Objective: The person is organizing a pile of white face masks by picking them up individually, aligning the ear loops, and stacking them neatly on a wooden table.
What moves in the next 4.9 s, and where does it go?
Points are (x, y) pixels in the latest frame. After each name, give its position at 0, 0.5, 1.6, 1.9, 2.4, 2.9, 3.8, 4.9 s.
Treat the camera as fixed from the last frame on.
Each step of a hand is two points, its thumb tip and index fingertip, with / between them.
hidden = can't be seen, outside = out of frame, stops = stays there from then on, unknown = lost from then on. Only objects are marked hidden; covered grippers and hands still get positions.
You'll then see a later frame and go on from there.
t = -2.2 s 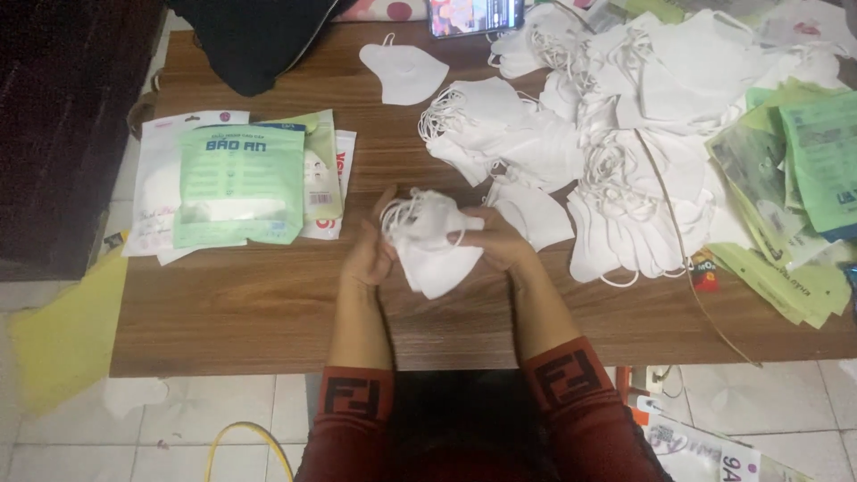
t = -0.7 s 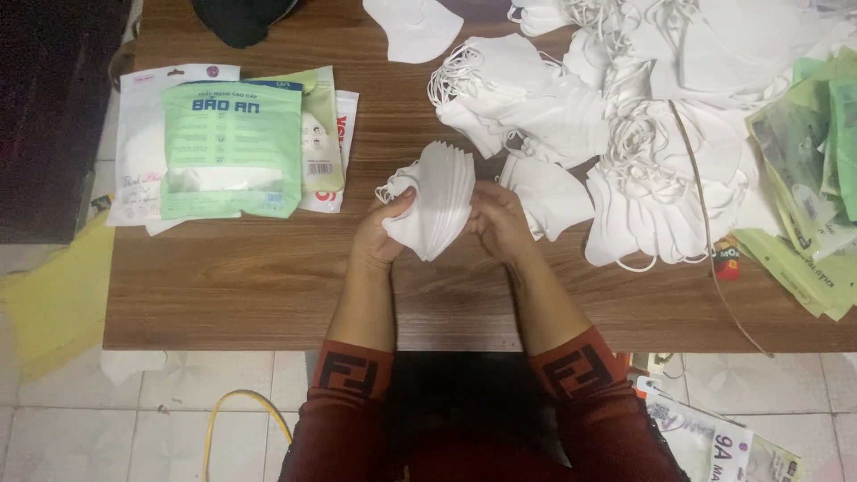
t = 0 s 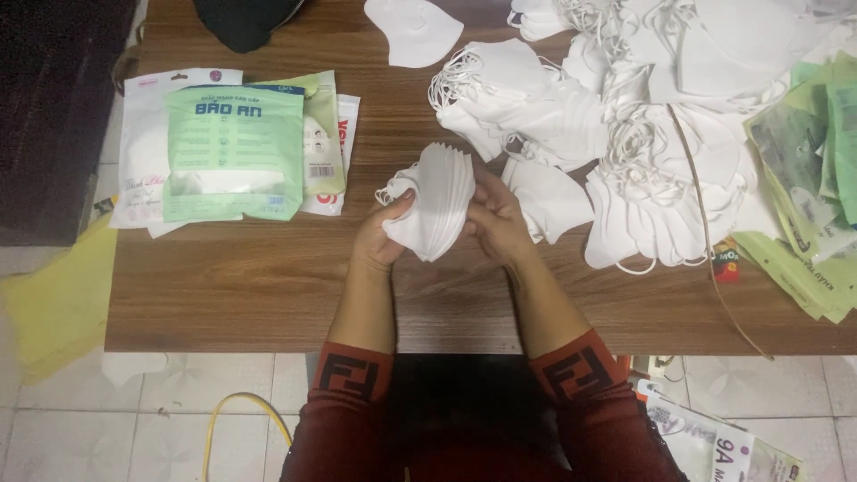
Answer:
right hand: (460, 197)/(462, 168) (462, 196)/(462, 165) (470, 191)/(466, 171) (470, 189)/(464, 173) (470, 191)/(466, 173) (456, 200)/(468, 157) (471, 192)/(464, 185) (473, 189)/(461, 179)

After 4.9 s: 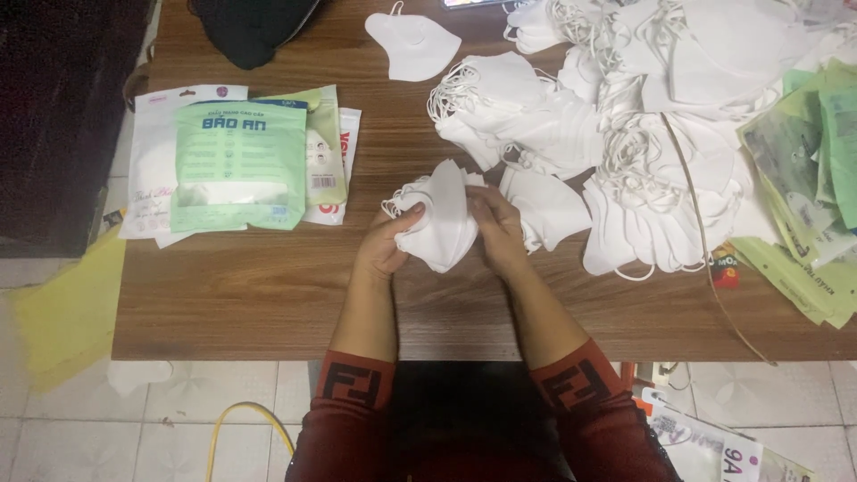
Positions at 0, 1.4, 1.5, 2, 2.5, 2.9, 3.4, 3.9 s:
thick stack of white face masks: (438, 216) (429, 197) (424, 203) (434, 238) (419, 231) (418, 232) (417, 236) (413, 238)
left hand: (419, 209)/(422, 194) (438, 200)/(395, 174) (438, 214)/(386, 174) (430, 267)/(414, 244) (427, 254)/(413, 242) (423, 259)/(416, 249) (420, 263)/(414, 249) (416, 266)/(408, 251)
right hand: (473, 199)/(462, 189) (466, 192)/(483, 165) (470, 184)/(474, 160) (467, 242)/(466, 209) (846, 231)/outside outside (846, 234)/outside outside

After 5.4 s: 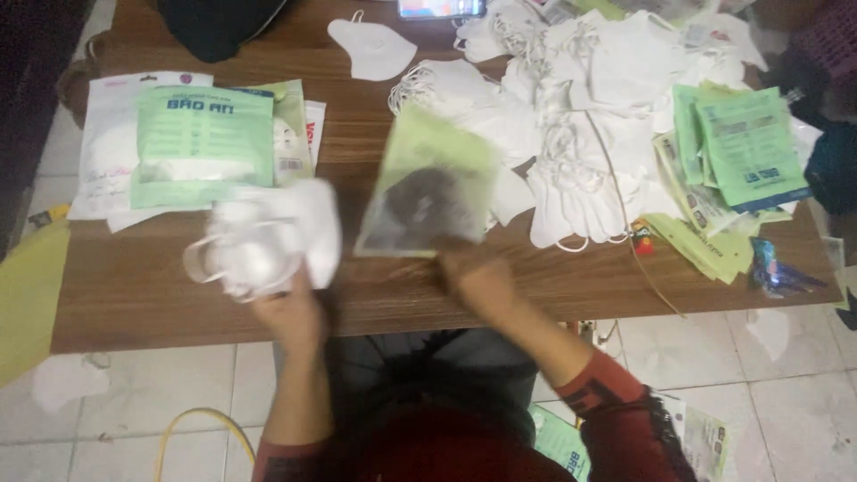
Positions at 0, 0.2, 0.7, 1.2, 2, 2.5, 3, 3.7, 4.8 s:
thick stack of white face masks: (270, 238) (237, 243) (494, 219) (512, 229) (500, 235) (487, 239) (405, 259) (404, 297) (381, 308)
yellow-green plastic mask pouch: (428, 185) (388, 233) (382, 231) (305, 275) (291, 263) (280, 275) (330, 286) (328, 289) (310, 298)
left hand: (301, 261)/(268, 249) (269, 259)/(228, 254) (435, 286)/(408, 247) (296, 316)/(300, 295) (350, 270)/(340, 253) (328, 275)/(323, 260) (378, 280)/(366, 269) (342, 275)/(346, 283) (387, 289)/(382, 301)
right hand: (448, 257)/(444, 253) (380, 312)/(376, 266) (490, 242)/(500, 232) (507, 244)/(516, 229) (497, 248)/(508, 232) (489, 249)/(497, 232) (399, 270)/(399, 260) (384, 310)/(390, 290) (387, 315)/(380, 313)

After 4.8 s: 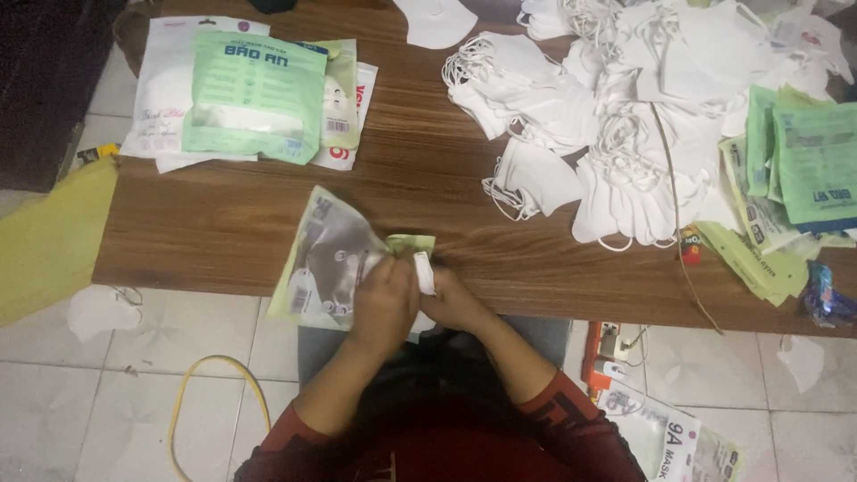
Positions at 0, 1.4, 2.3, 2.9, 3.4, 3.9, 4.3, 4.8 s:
thick stack of white face masks: (412, 284) (413, 266) (382, 79) stops
yellow-green plastic mask pouch: (345, 265) (419, 263) (374, 81) stops
small pile of white face masks: (534, 178) (534, 178) (534, 178) (533, 183) (510, 208) (512, 213) (512, 213) (525, 196)
white face mask: hidden hidden hidden hidden hidden hidden (508, 212) (495, 242)
left hand: (414, 266)/(408, 278) (439, 322)/(415, 282) (296, 134)/(295, 135) (461, 228)/(466, 214) (444, 215)/(451, 204) (441, 215)/(447, 205) (443, 216)/(450, 208) (433, 209)/(445, 206)
right hand: (409, 293)/(402, 290) (433, 277)/(425, 270) (441, 275)/(433, 268) (536, 180)/(565, 160) (504, 217)/(535, 168) (522, 221)/(544, 208) (529, 222)/(541, 212) (508, 233)/(528, 219)

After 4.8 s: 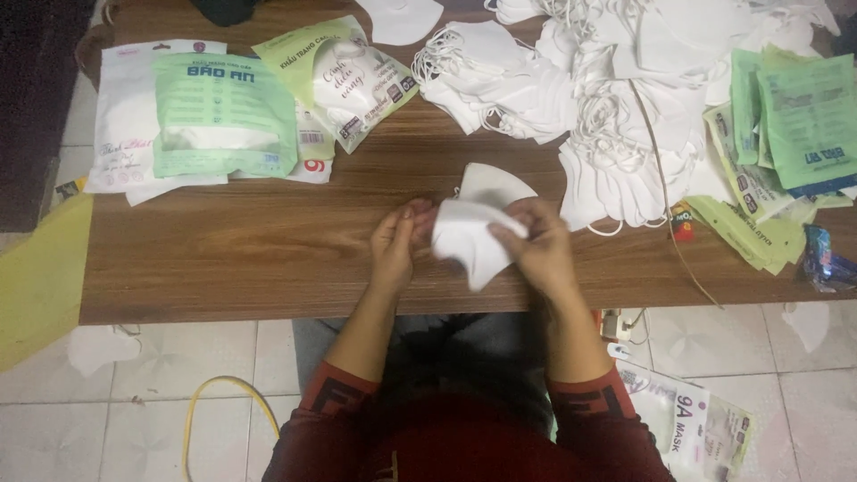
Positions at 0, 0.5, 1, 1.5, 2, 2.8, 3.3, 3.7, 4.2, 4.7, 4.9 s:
white face mask: (473, 238) (451, 251) (451, 249) (445, 257) (451, 252) stops
white face mask: hidden (489, 196) (488, 196) (464, 246) (454, 248) (457, 248) (457, 248) hidden hidden hidden hidden
white face mask: hidden hidden hidden hidden hidden (491, 194) (511, 182) (453, 250) stops
left hand: (408, 210)/(421, 205) (410, 219)/(420, 215) (415, 221)/(424, 220) (415, 220)/(424, 219) (414, 220)/(429, 220) (421, 226)/(429, 220) (422, 225)/(429, 221) (416, 222)/(427, 217) (414, 221)/(427, 221) (421, 223)/(427, 219) (422, 223)/(429, 219)
right hand: (485, 228)/(504, 212) (491, 201)/(517, 178) (507, 196)/(512, 188) (480, 228)/(487, 218) (466, 228)/(472, 222) (505, 204)/(527, 188) (539, 185)/(553, 178) (465, 244)/(476, 222) (456, 239)/(469, 222) (494, 200)/(514, 189) (500, 200)/(524, 169)

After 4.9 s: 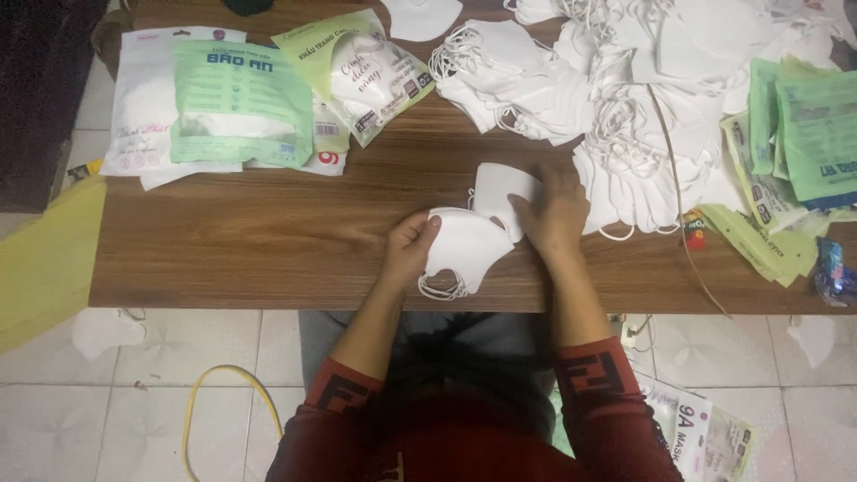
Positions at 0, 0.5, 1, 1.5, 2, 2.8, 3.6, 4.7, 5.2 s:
small pile of white face masks: (505, 194) (505, 194) (505, 194) (505, 194) (505, 194) (509, 176) (468, 246) hidden hidden
white face mask: (505, 194) (504, 194) (508, 193) (512, 216) (457, 243) (468, 246) hidden hidden hidden
loose bunch of white face masks: hidden hidden (544, 103) (544, 103) (544, 103) (544, 103) (544, 103) (537, 81) (539, 47)
left hand: (435, 220)/(442, 216) (434, 220)/(441, 214) (435, 221)/(440, 214) (431, 218)/(438, 211) (416, 214)/(432, 220) (440, 225)/(446, 216) (435, 217)/(442, 215) (438, 223)/(441, 201) (438, 224)/(446, 210)
right hand: (514, 200)/(540, 170) (512, 199)/(535, 166) (520, 192)/(533, 180) (528, 201)/(545, 176) (464, 233)/(478, 212) (526, 189)/(546, 174) (479, 243)/(488, 217) (527, 123)/(534, 77) (584, 87)/(592, 58)

